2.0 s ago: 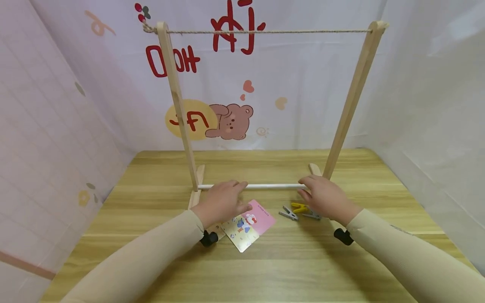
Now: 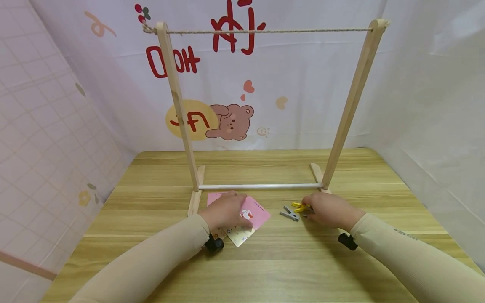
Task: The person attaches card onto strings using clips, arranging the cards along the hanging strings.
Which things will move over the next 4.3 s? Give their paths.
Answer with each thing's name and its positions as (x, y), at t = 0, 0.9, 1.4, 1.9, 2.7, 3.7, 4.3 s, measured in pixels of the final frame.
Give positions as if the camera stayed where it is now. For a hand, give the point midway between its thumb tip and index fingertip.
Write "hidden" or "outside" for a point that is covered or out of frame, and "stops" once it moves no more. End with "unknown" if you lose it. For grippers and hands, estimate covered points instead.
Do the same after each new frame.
pink and yellow bunny card: (248, 221) (247, 219) (246, 218) (245, 215) (244, 203) (241, 184) (236, 168)
gray clothespin: (308, 213) (309, 212) (309, 210) (308, 205) (306, 199) (301, 191) (292, 179)
left hand: (250, 215) (250, 215) (249, 213) (249, 204) (244, 182) (239, 172) (231, 160)
right hand: (306, 215) (306, 212) (307, 211) (306, 210) (306, 204) (300, 195) (292, 180)

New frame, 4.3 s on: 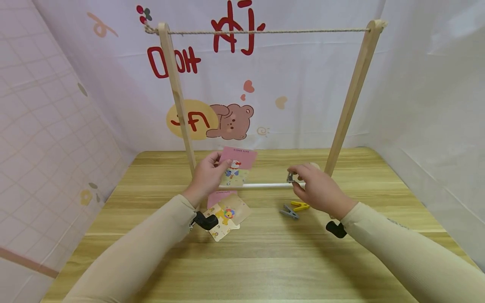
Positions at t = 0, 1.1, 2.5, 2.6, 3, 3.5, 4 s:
pink and yellow bunny card: (236, 167) (232, 146) (229, 121) (228, 119) (226, 109) (224, 96) (222, 83)
gray clothespin: (292, 178) (264, 151) (251, 111) (250, 107) (246, 96) (242, 76) (233, 49)
left hand: (231, 159) (227, 145) (221, 114) (220, 111) (218, 100) (216, 88) (212, 73)
right hand: (292, 179) (268, 152) (257, 113) (256, 110) (253, 98) (249, 75) (239, 48)

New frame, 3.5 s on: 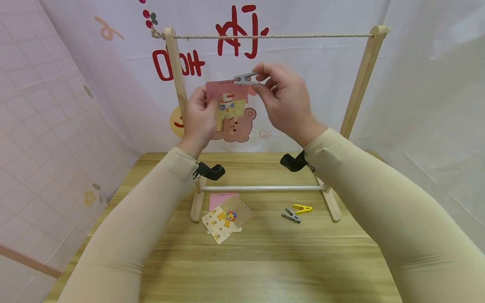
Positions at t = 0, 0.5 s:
pink and yellow bunny card: (228, 99) (226, 87)
gray clothespin: (246, 79) (238, 53)
left hand: (220, 91) (216, 76)
right hand: (253, 79) (244, 52)

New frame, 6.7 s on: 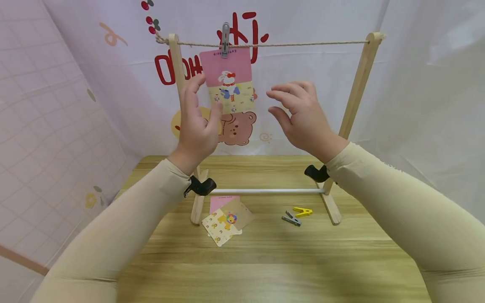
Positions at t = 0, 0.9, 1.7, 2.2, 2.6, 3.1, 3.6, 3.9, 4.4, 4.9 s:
left hand: (213, 87) (249, 176) (242, 207) (239, 212) (240, 212) (241, 214) (240, 211) (239, 210) (237, 212) (237, 214)
right hand: (269, 100) (287, 165) (294, 202) (295, 211) (294, 213) (295, 214) stops

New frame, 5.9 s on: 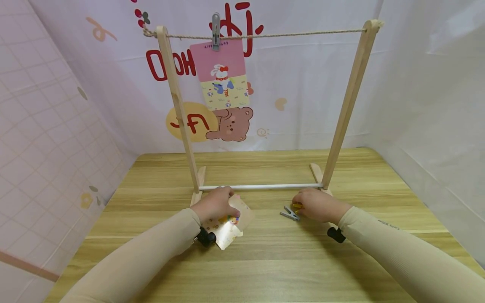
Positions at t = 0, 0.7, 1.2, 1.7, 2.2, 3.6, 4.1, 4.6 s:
tan lion card: (231, 221) (232, 218) (234, 215) (238, 210) (242, 200) (255, 170) (257, 163) (260, 151)
yellow clothespin: (297, 205) (297, 203) (296, 199) (293, 194) (290, 186) (291, 167) (291, 158) (289, 147)
left hand: (238, 206) (240, 195) (243, 193) (245, 190) (247, 186) (251, 166) (253, 158) (254, 147)
right hand: (297, 211) (297, 206) (292, 201) (290, 196) (290, 189) (294, 168) (294, 160) (296, 148)

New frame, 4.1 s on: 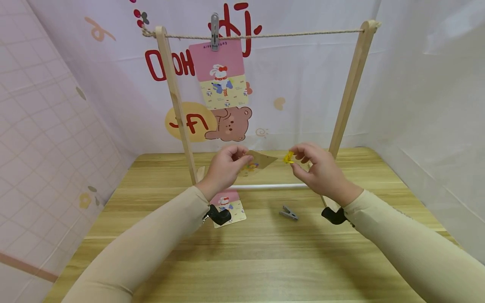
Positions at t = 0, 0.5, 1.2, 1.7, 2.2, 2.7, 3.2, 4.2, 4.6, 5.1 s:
tan lion card: (256, 162) (259, 150) (263, 134) (268, 121) (268, 102) (265, 91) (265, 76) (264, 67) stops
yellow clothespin: (289, 157) (288, 147) (290, 121) (293, 103) (295, 79) (292, 66) (288, 46) (278, 32) stops
left hand: (252, 157) (253, 147) (260, 125) (262, 109) (260, 87) (259, 74) (256, 58) (255, 49) stops
right hand: (293, 160) (295, 148) (299, 122) (304, 104) (307, 80) (304, 65) (298, 44) (285, 28) stops

